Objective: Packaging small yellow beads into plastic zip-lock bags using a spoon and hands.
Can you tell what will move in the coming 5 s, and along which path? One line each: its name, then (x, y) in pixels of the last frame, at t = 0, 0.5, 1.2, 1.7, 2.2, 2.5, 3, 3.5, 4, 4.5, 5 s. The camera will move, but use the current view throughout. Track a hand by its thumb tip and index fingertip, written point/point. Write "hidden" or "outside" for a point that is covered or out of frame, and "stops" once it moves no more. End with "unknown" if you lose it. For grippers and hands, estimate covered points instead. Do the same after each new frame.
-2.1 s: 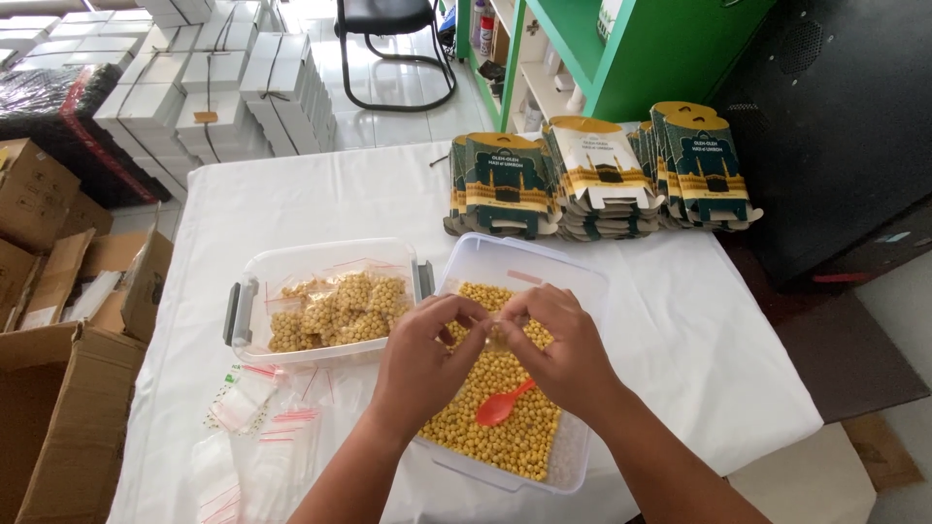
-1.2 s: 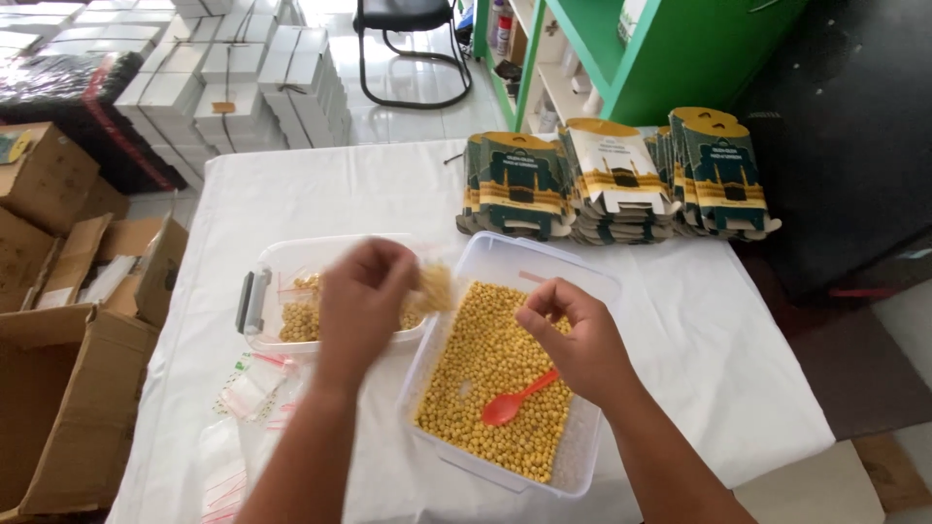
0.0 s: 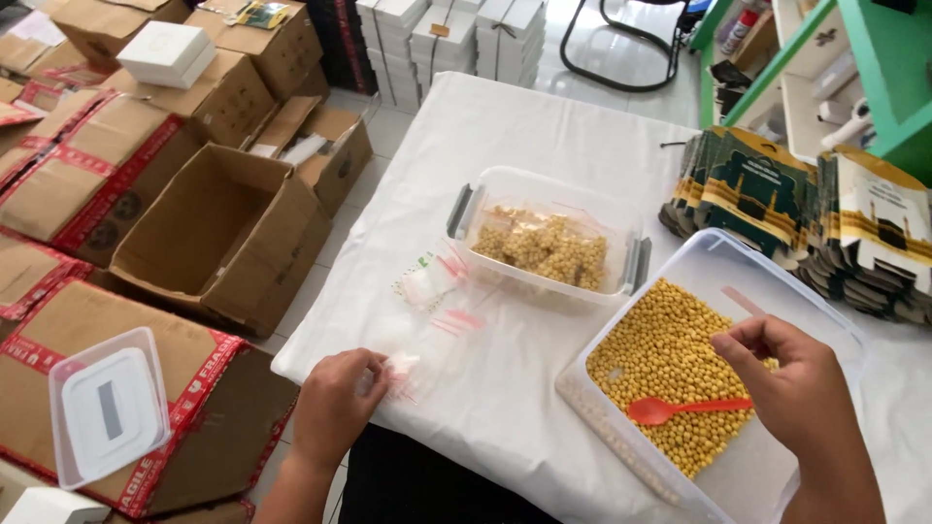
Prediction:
small clear zip-lock bag: (390, 371) (389, 339) (689, 334) (710, 321) (730, 333) (725, 339) (717, 336) (714, 340) (731, 332) (720, 339) (720, 334)
left hand: (386, 373)/(377, 379) (364, 346)/(369, 345) (699, 330)/(705, 320) (710, 322)/(712, 310) (758, 350)/(728, 342) (737, 340)/(720, 346) (720, 323)/(707, 338) (727, 340)/(710, 342) (733, 356)/(787, 308) (719, 357)/(745, 313) (719, 379)/(752, 296)
right hand: (718, 339)/(727, 363) (709, 342)/(721, 360) (692, 362)/(694, 342) (727, 333)/(734, 350) (715, 337)/(744, 337) (704, 343)/(740, 338) (724, 333)/(722, 342) (709, 336)/(712, 350) (724, 338)/(721, 325) (736, 330)/(732, 331) (721, 341)/(737, 329)

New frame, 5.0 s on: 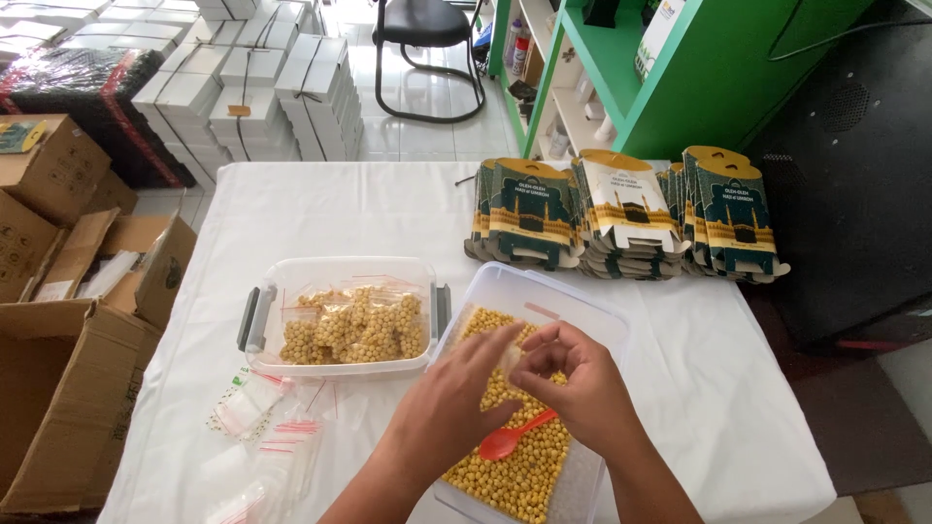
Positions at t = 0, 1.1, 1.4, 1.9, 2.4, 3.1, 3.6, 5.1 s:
red plastic spoon: (517, 434) (517, 434) (517, 434) (517, 434) (517, 434) (519, 440) (535, 384) (543, 376)
small clear zip-lock bag: (508, 365) (504, 365) (511, 377) (519, 377) (520, 382) (500, 357) (495, 361) (503, 372)
left hand: (519, 407)/(520, 323) (514, 381)/(516, 339) (529, 392)/(531, 351) (538, 389)/(534, 354) (535, 385)/(532, 364) (522, 367)/(512, 336) (523, 372)/(510, 337) (528, 381)/(515, 353)
right hand: (510, 372)/(522, 354) (519, 367)/(516, 357) (512, 365)/(524, 379) (514, 366)/(528, 360) (518, 363)/(531, 359) (545, 413)/(557, 427) (558, 378)/(553, 382) (558, 369)/(567, 375)

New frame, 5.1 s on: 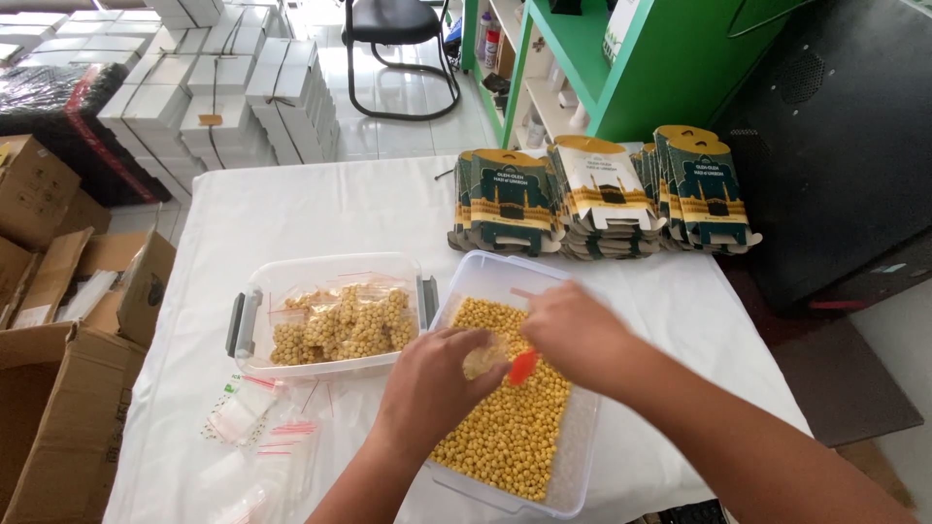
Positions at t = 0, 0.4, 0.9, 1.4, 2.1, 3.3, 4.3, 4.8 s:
red plastic spoon: (524, 361) (529, 418) (558, 333) (534, 335) (538, 448) (540, 349) (562, 338) (537, 327)
right hand: (539, 353)/(548, 358) (540, 404)/(546, 410) (563, 327)/(568, 337) (546, 323)/(557, 339) (550, 422)/(553, 437) (561, 325)/(566, 346) (575, 326)/(572, 336) (557, 312)/(566, 331)

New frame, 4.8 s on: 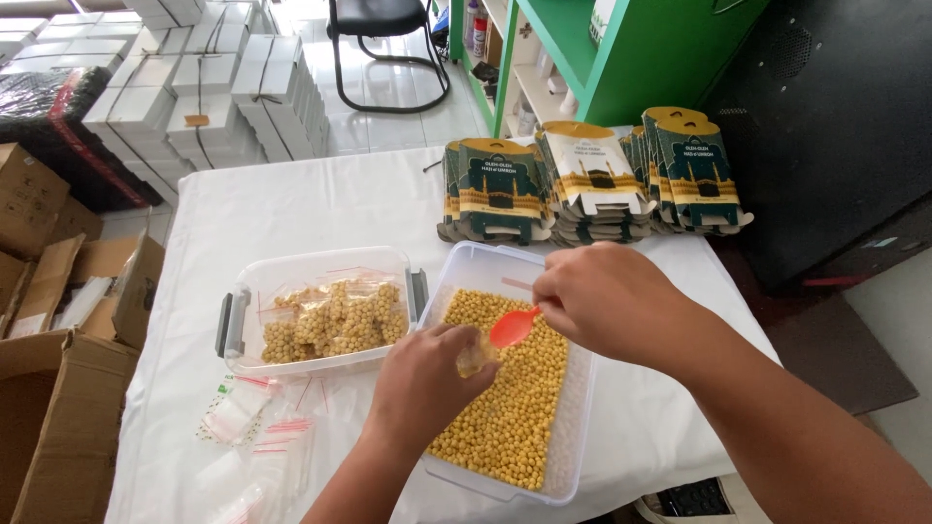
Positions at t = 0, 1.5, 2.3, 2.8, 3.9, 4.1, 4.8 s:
red plastic spoon: (524, 319) (497, 416) stops
left hand: (496, 366)/(481, 349) (468, 333)/(472, 325) (474, 336)/(476, 341) (464, 333)/(465, 338) (258, 471)/(245, 460) outside/(220, 513) (237, 517)/(239, 502)
right hand: (543, 302)/(554, 321) (488, 325)/(477, 323) (476, 337)/(485, 348) (485, 331)/(492, 343) (481, 357)/(498, 367) stops

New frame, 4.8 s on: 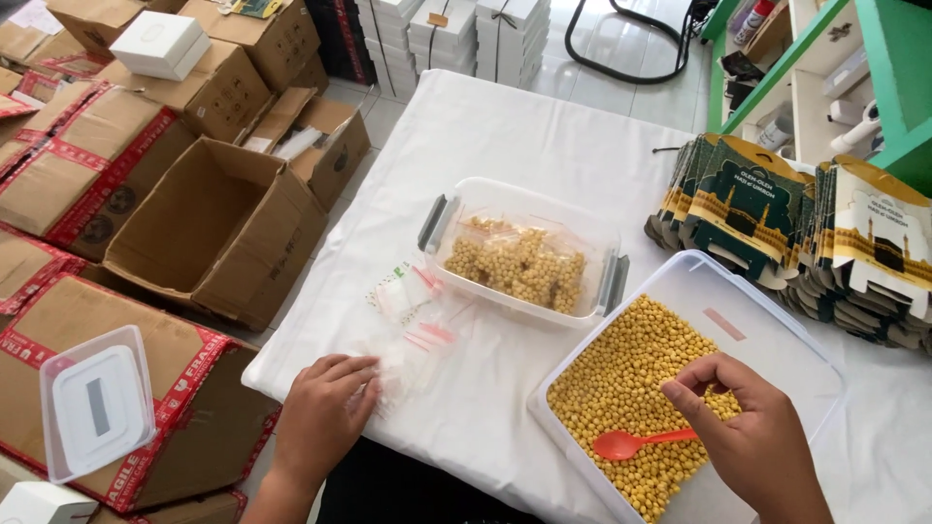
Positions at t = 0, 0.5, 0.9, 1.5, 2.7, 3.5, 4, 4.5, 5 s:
small clear zip-lock bag: hidden (387, 379) (353, 343) (682, 364) (711, 357) (700, 354) (697, 369) stops
left hand: (377, 384)/(380, 372) (392, 378)/(386, 364) (355, 334)/(358, 329) (680, 355)/(670, 352) (691, 366)/(694, 365) (685, 369)/(677, 371) (692, 370)/(689, 370) (693, 399)/(745, 350) (696, 400)/(726, 359)
right hand: (668, 383)/(677, 400) (669, 383)/(678, 400) (664, 384)/(678, 400) (683, 378)/(685, 373) (688, 371)/(697, 406) (686, 377)/(689, 378) (697, 372)/(693, 372) (691, 370)/(697, 392) (709, 363)/(714, 406)

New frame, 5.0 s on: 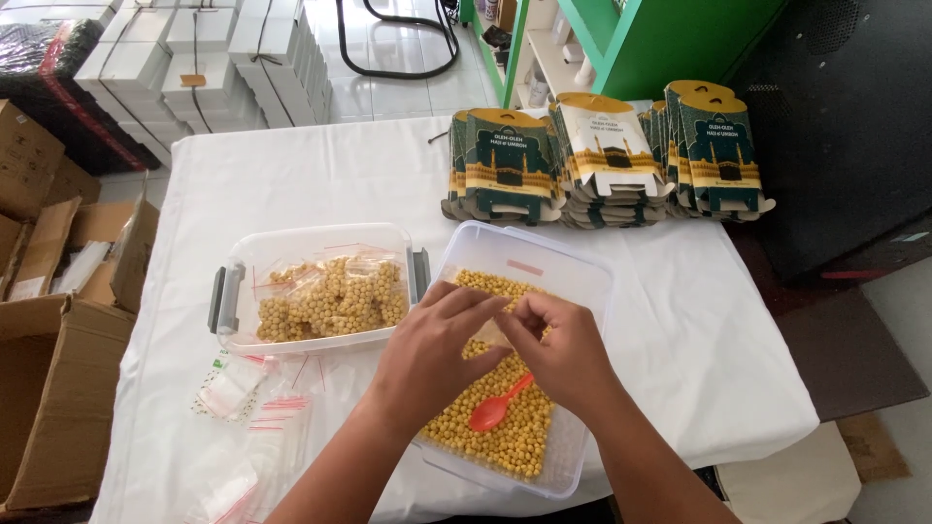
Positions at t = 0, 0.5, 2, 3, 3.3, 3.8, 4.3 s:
red plastic spoon: (502, 402) (502, 402) (521, 404) (538, 308) (514, 378) (527, 389) (538, 302)
small clear zip-lock bag: (492, 329) (489, 331) (473, 319) (480, 335) (482, 327) (481, 323) (481, 333)
left hand: (503, 348)/(508, 303) (510, 348)/(507, 304) (495, 334)/(486, 292) (497, 347)/(494, 319) (496, 338)/(501, 307) (500, 339)/(494, 298) (502, 344)/(495, 307)
right hand: (495, 314)/(516, 346) (494, 316)/(514, 345) (533, 406)/(531, 408) (549, 306)/(564, 316) (535, 369)/(541, 383) (543, 379)/(534, 389) (563, 298)/(565, 315)

